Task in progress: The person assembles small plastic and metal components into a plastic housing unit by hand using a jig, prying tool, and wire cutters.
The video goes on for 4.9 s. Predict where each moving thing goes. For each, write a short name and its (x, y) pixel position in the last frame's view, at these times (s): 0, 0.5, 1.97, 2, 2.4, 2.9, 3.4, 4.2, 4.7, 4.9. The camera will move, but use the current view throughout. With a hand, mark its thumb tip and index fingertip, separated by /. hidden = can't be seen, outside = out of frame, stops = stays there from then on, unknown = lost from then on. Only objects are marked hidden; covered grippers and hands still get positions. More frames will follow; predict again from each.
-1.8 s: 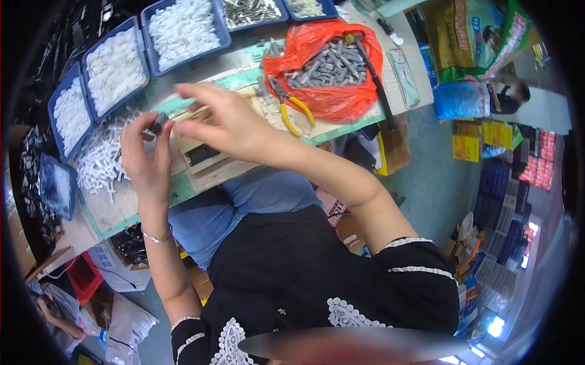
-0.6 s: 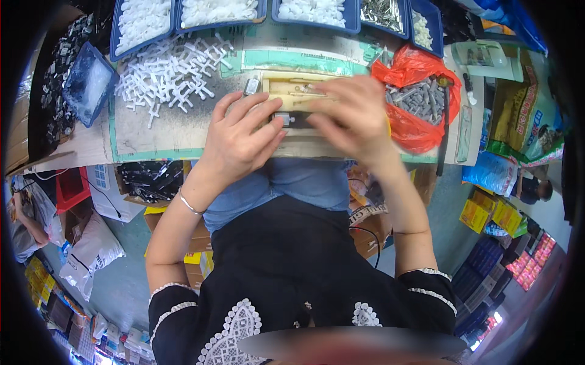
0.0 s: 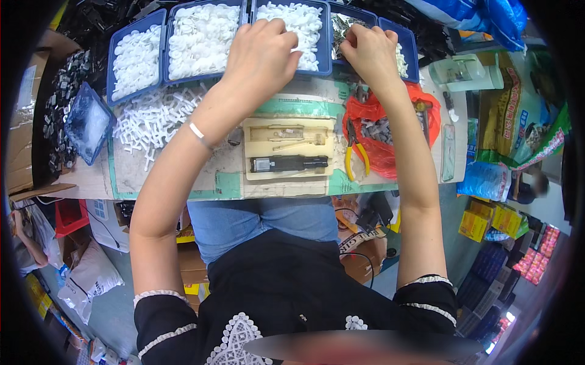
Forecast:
white plastic gear: hidden hidden hidden hidden hidden hidden hidden (291, 147) (288, 151) (284, 163)
thin metal pin: hidden (341, 68) (283, 164) (282, 164) hidden hidden hidden hidden hidden hidden
thin metal pin: hidden hidden hidden hidden hidden hidden (356, 38) (299, 145) (292, 149) (287, 161)
left hand: (293, 53)/(288, 49) (303, 76)/(302, 72) (259, 188)/(268, 172) (258, 189)/(267, 172) (268, 177)/(277, 167) (239, 104)/(237, 98) (228, 48)/(225, 47) (283, 154)/(284, 147) (281, 161)/(273, 135) (281, 171)/(269, 139)
right hand: (346, 41)/(350, 41) (348, 59)/(351, 57) (293, 165)/(295, 159) (291, 164)/(292, 158) (295, 154)/(298, 146) (350, 39)/(352, 36) (357, 37)/(365, 37) (303, 156)/(323, 158) (295, 162)/(298, 156) (297, 169)/(295, 158)

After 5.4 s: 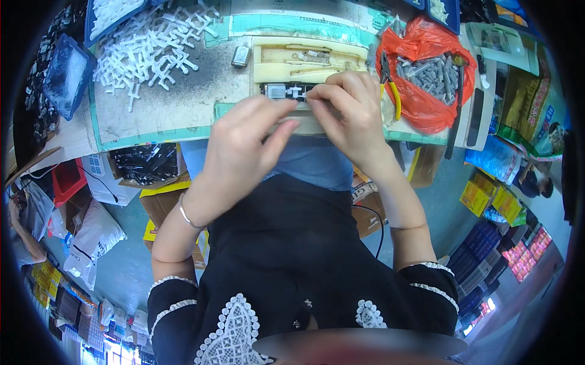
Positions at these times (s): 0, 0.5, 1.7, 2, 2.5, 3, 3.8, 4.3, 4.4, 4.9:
white plastic gear: hidden hidden hidden hidden (286, 41) (299, 55) (318, 94) (309, 93) stops
thin metal pin: hidden hidden outside outside (300, 45) (309, 58) (321, 95) (312, 95) (315, 94) hidden
left hand: (294, 128)/(294, 94) (295, 134)/(295, 100) outside outside (265, 33)/(275, 35) (294, 70)/(282, 55) (294, 113)/(297, 93) (294, 121)/(298, 100) (297, 125)/(302, 104) (300, 128)/(309, 103)
right hand: (316, 103)/(318, 97) (322, 105)/(320, 92) outside outside (314, 53)/(347, 49) (321, 71)/(339, 68) (325, 104)/(331, 99) (324, 97)/(329, 94) (331, 97)/(332, 91) (327, 103)/(317, 89)

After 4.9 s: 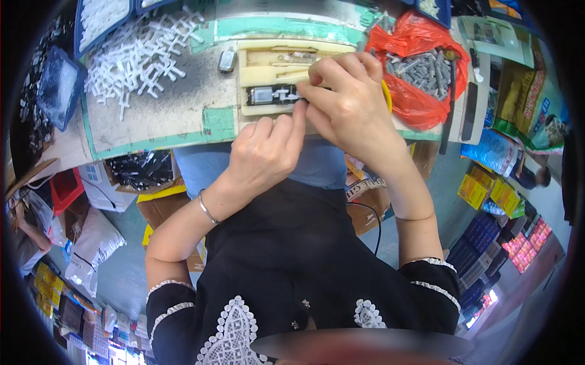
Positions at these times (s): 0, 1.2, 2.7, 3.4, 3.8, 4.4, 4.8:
white cross-shaped plastic lever: hidden (185, 56) (63, 88) (73, 78) (203, 70) (261, 79) (287, 101)
gray plastic shaft: hidden (428, 38) hidden hidden (285, 71) (294, 85) (311, 104)
left hand: (292, 130)/(300, 104) (186, 65)/(183, 53) (63, 87)/(63, 80) (72, 83)/(75, 72) (178, 72)/(185, 56) (236, 75)/(241, 62) (268, 110)/(268, 98)
right hand: (318, 103)/(307, 90) (423, 50)/(427, 40) (382, 18)/outside (387, 31)/(393, 28) (305, 93)/(296, 52) (298, 112)/(295, 68) (314, 131)/(315, 99)

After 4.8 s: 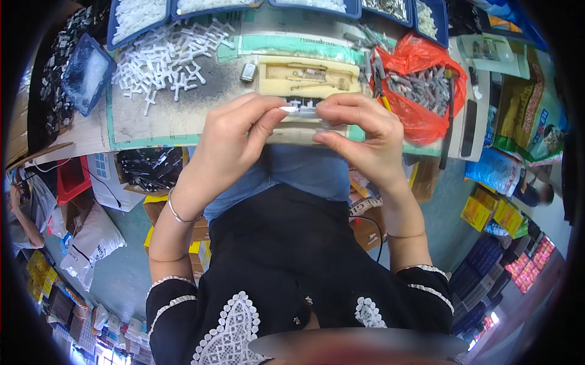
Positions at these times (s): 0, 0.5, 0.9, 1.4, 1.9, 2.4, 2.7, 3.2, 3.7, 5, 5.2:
white cross-shaped plastic lever: (298, 109) (315, 105) (312, 107) (308, 106) (308, 106) (308, 106) (308, 106) (308, 106) (308, 106) (308, 106) hidden
gray plastic shaft: (318, 110) (333, 109) (330, 109) (334, 108) (334, 108) (334, 108) (334, 108) (334, 108) (334, 108) (334, 108) hidden
black plastic housing cover: hidden hidden hidden hidden hidden hidden hidden (251, 13) (281, 36) (311, 143) (316, 113)
black plastic housing cover: hidden hidden hidden hidden hidden hidden outside (238, 10) (229, 32) (217, 44) (217, 44)
black plastic housing cover: hidden hidden hidden hidden hidden hidden hidden (242, 30) (236, 43) (276, 36) (276, 36)
left hand: (280, 118)/(281, 108) (294, 128)/(300, 111) (294, 127)/(304, 107) (261, 104)/(254, 75) outside unknown
right hand: (320, 139)/(322, 110) (338, 127)/(340, 109) (335, 129)/(334, 111) (352, 114)/(369, 93) (356, 113)/(372, 97) (376, 108)/(389, 95) (401, 78)/(414, 62) (265, 17)/(264, 8) (315, 33)/(312, 23) (351, 149)/(357, 119) (446, 93)/(445, 85)

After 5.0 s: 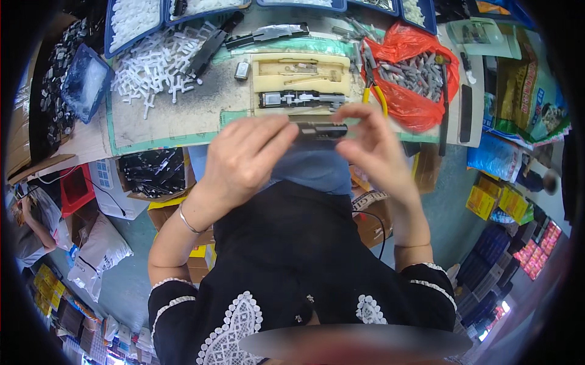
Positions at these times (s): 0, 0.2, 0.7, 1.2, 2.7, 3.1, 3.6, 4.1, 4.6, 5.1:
black plastic housing base: (301, 99) (301, 99) (301, 99) (301, 99) (301, 99) (301, 99) (301, 99) (301, 99) (312, 86) (296, 109)
black plastic housing cover: (306, 131) (309, 102) (316, 96) (321, 95) (293, 101) (293, 101) (293, 101) (293, 101) (316, 81) (296, 106)
small yellow-faced mallet: (445, 99) (445, 99) (444, 98) (379, 108) (388, 98) (329, 111) (309, 117) (455, 71) (444, 94) (444, 94)
yellow-handled wire cutters: (372, 88) (372, 88) (372, 88) (372, 88) (372, 88) (372, 88) (372, 88) (372, 88) (376, 91) (391, 85)
left hand: (280, 145)/(294, 126) (281, 117)/(293, 102) (296, 114)/(303, 95) (298, 108)/(298, 101) (302, 130)/(309, 116) (305, 146)/(303, 145) (301, 149)/(304, 140) (297, 138)/(306, 128) (309, 101)/(302, 74) (302, 93)/(307, 73)
right hand: (348, 138)/(351, 109) (440, 79)/(438, 71) (447, 73)/(451, 65) (372, 107)/(369, 94) (363, 95)/(361, 90) (315, 99)/(315, 87) (269, 109)/(268, 90) (447, 65)/(457, 59) (381, 104)/(390, 103) (392, 104)/(369, 91)

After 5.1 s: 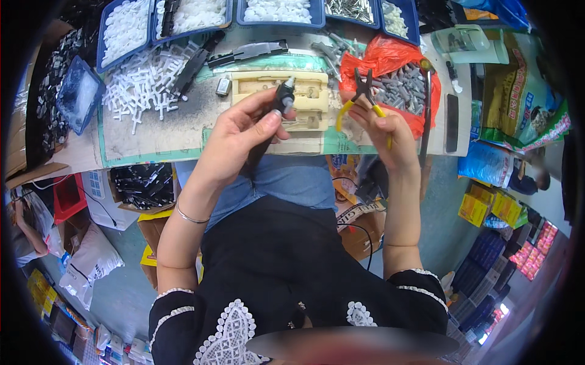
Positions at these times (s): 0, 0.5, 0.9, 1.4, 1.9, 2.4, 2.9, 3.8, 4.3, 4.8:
small silver motor: (224, 86) (224, 86) (224, 86) (224, 86) (224, 86) (224, 86) (224, 86) (241, 105) (255, 117) (252, 119)
black plastic housing base: (272, 126) (274, 117) (266, 144) (172, 203) hidden hidden hidden hidden hidden hidden
black plastic housing cover: (270, 123) (272, 114) (265, 140) (172, 202) hidden hidden hidden hidden hidden hidden
yellow-handled wire cutters: (364, 99) (317, 139) (316, 148) (353, 98) (356, 103) stops
black plastic housing base: hidden hidden hidden hidden hidden outside (294, 97) (273, 118) (280, 116) (281, 117)
left hand: (277, 110)/(285, 90) (286, 120)/(284, 97) (284, 142)/(289, 125) (181, 213)/(184, 206) (195, 223)/(191, 214) (172, 188)/(167, 185) (250, 118)/(245, 104) (234, 117)/(237, 105) (254, 136)/(250, 123) (273, 0)/outside
right hand: (370, 117)/(348, 105) (314, 172)/(329, 165) (310, 166)/(323, 165) (354, 114)/(367, 112) outside outside (285, 115)/(286, 92) (303, 124)/(314, 119) (305, 125)/(317, 118) (341, 8)/(344, 0)

